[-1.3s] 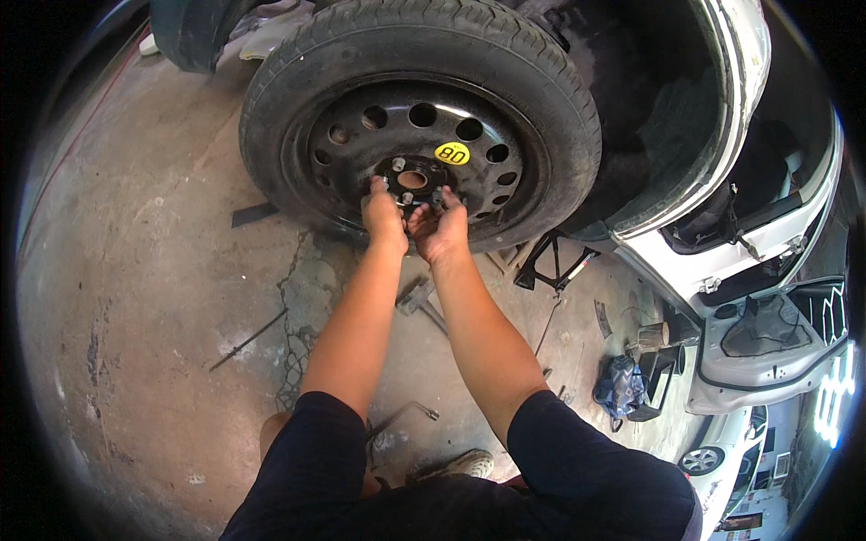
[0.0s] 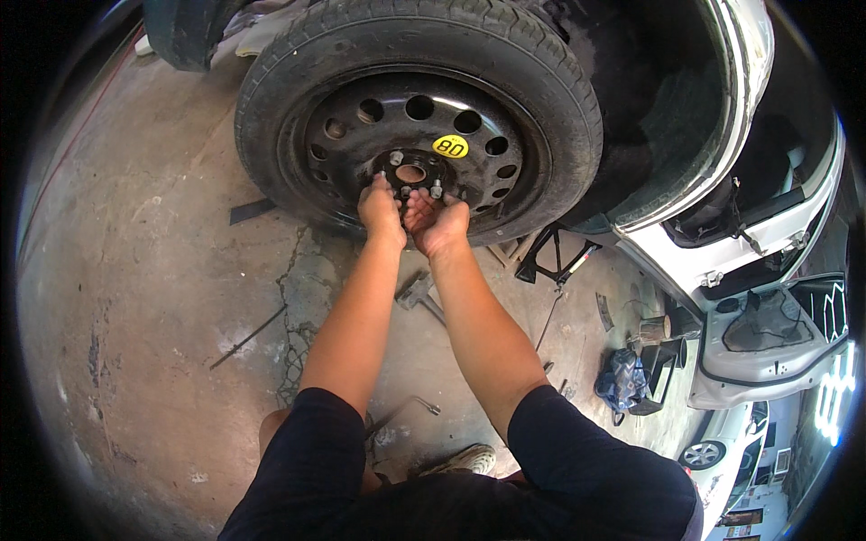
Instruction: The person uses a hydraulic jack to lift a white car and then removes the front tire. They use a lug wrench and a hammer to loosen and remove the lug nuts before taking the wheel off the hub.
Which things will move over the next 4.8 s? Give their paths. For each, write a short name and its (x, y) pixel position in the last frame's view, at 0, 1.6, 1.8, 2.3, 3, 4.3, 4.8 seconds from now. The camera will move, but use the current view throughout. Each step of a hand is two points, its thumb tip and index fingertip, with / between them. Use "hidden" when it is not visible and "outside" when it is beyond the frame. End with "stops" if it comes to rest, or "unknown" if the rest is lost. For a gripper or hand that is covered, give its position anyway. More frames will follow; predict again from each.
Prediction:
silver lug bolt: (436, 191) (417, 215) (417, 221) hidden hidden hidden hidden
left hand: (367, 174)/(390, 180) (368, 187)/(385, 189) (379, 173)/(396, 179) (401, 162)/(405, 171) (381, 163)/(399, 171) stops
right hand: (440, 190)/(429, 195) (428, 211)/(422, 209) (426, 206)/(414, 210) (417, 198)/(409, 197) (406, 202)/(404, 200) stops

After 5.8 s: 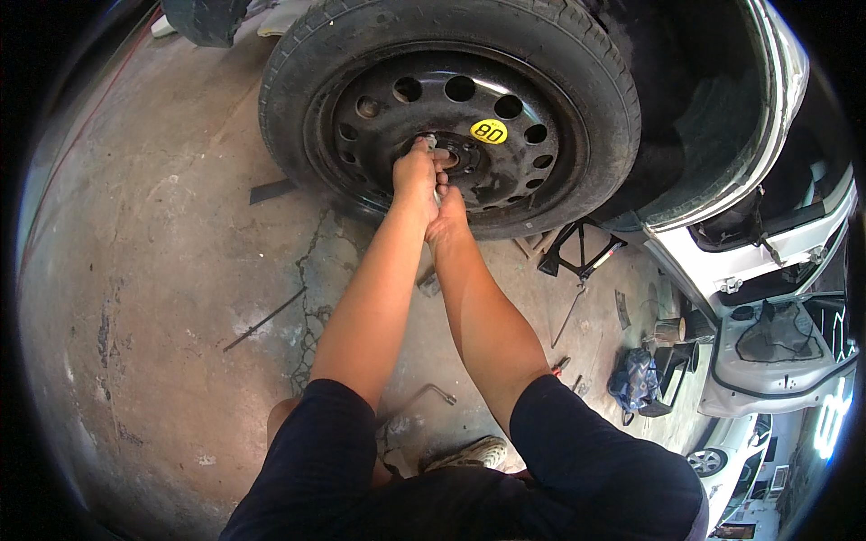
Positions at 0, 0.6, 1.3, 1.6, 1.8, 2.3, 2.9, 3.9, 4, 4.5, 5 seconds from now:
bunch of silver lug bolts: (437, 196) hidden hidden hidden hidden hidden hidden hidden hidden (446, 194) (453, 188)

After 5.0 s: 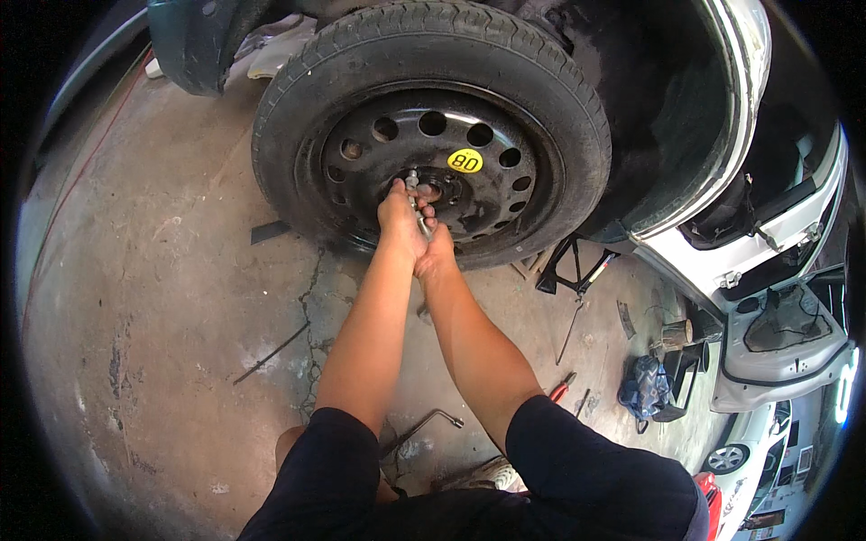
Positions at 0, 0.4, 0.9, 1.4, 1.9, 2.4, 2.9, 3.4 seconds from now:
silver lug bolt: (411, 179) (406, 180) (405, 177) (410, 186) (452, 193) hidden hidden hidden
silver lug bolt: hidden hidden (447, 276) (456, 307) (490, 296) (537, 335) (571, 363) (594, 383)
silver lug bolt: hidden hidden (432, 290) (444, 317) (480, 303) hidden hidden hidden
left hand: (399, 178)/(413, 193) (399, 179)/(410, 190) (392, 176)/(405, 189) (394, 184)/(422, 201) (440, 195)/(449, 209) (603, 319)/(603, 313) (668, 210)/(672, 196) (640, 236)/(634, 205)
right hand: (423, 220)/(420, 209) (422, 227)/(415, 221) (456, 270)/(441, 265) (462, 294)/(448, 291) (498, 280)/(487, 278) (592, 311)/(589, 309) (580, 354)/(583, 334) (594, 368)/(590, 366)

